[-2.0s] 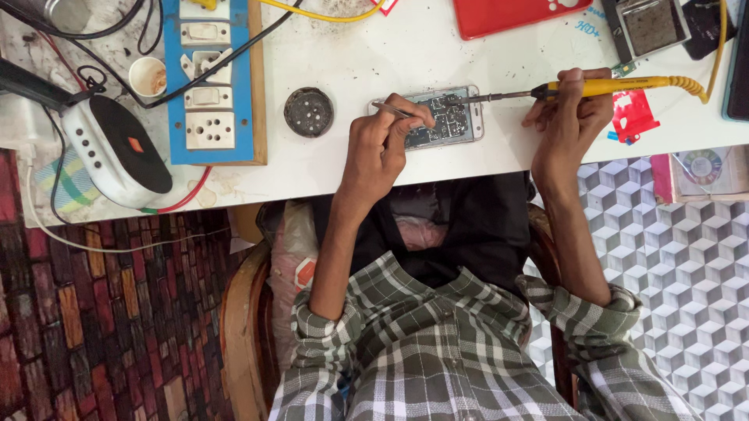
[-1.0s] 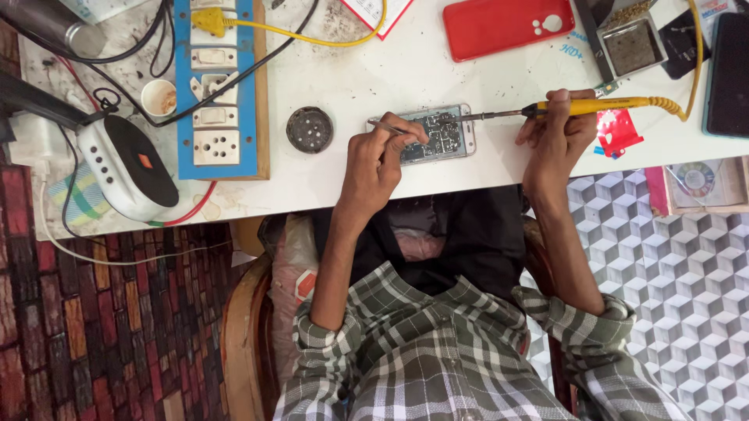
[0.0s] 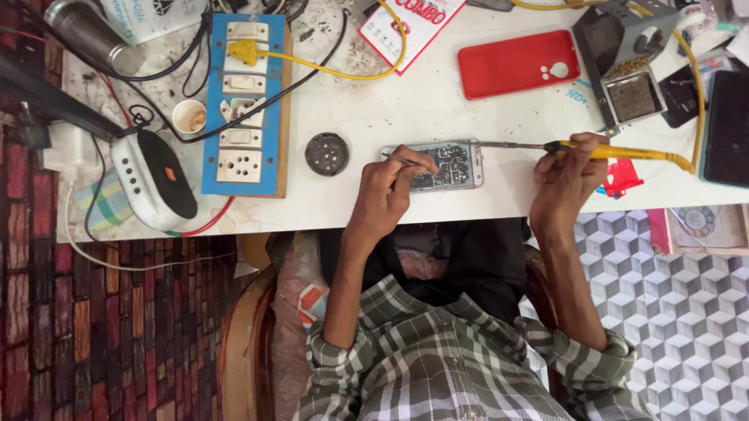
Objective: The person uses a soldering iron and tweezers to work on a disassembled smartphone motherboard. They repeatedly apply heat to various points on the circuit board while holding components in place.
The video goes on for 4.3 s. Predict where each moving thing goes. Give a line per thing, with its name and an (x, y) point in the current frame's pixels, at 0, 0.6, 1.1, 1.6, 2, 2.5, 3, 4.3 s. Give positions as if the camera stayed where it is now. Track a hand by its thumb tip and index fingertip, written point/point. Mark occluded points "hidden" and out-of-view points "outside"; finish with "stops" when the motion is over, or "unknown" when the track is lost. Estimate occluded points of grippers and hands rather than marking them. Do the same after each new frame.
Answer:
yellow soldering iron: (576, 149) (624, 139) (619, 147) (582, 154) (578, 160) (571, 167) (568, 167) (564, 168)
right hand: (594, 141)/(575, 139) (638, 148)/(628, 131) (637, 132)/(615, 169) (612, 138)/(580, 154) (599, 144)/(578, 155) (595, 152)/(574, 163) (590, 151)/(568, 162) (582, 151)/(568, 164)

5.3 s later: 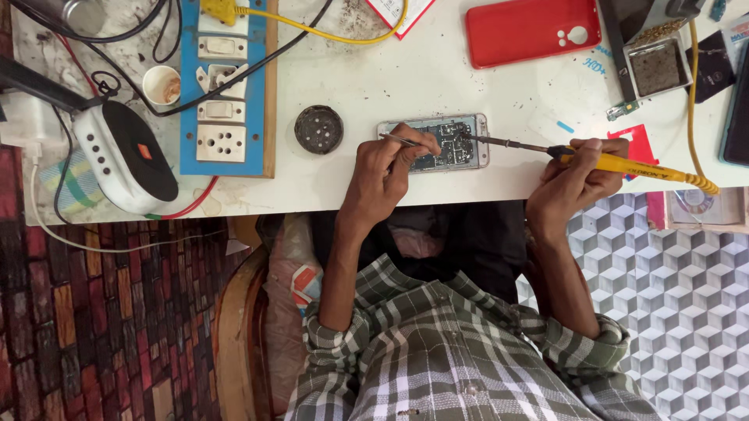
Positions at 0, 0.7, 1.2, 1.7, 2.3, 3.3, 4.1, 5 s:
right hand: (602, 140)/(582, 152) (587, 133)/(575, 146) (590, 136)/(574, 150) (588, 137)/(576, 149) (589, 136)/(576, 147) (582, 139)/(573, 149) (592, 138)/(579, 149) (592, 140)/(575, 152)

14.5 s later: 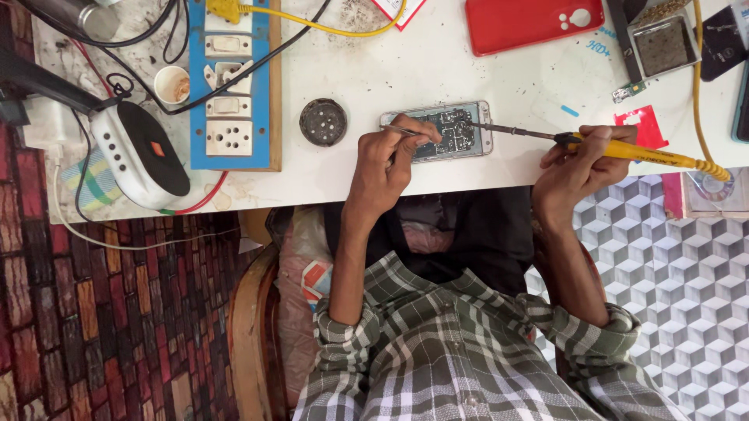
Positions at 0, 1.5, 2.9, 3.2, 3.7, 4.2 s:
right hand: (608, 130)/(590, 136) (609, 118)/(589, 129) (609, 114)/(585, 129) (604, 115)/(586, 132) (617, 117)/(594, 130) (606, 114)/(588, 124)

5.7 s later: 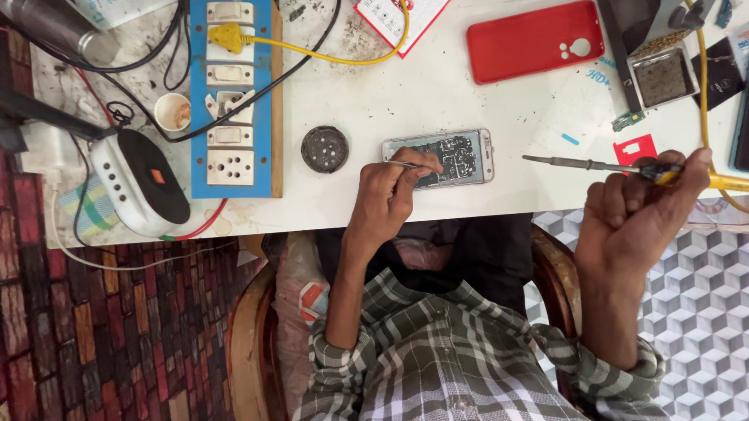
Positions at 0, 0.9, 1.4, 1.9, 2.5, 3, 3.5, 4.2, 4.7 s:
yellow soldering iron: (669, 175) (612, 149) (589, 151) (590, 150) (592, 149) (590, 149) (593, 150) (591, 148) (585, 152)
right hand: (710, 167)/(655, 179) (632, 139)/(614, 146) (608, 134)/(600, 144) (611, 134)/(602, 146) (614, 132)/(603, 143) (613, 134)/(604, 143) (616, 138)/(604, 144) (613, 134)/(602, 144) (601, 133)/(598, 146)

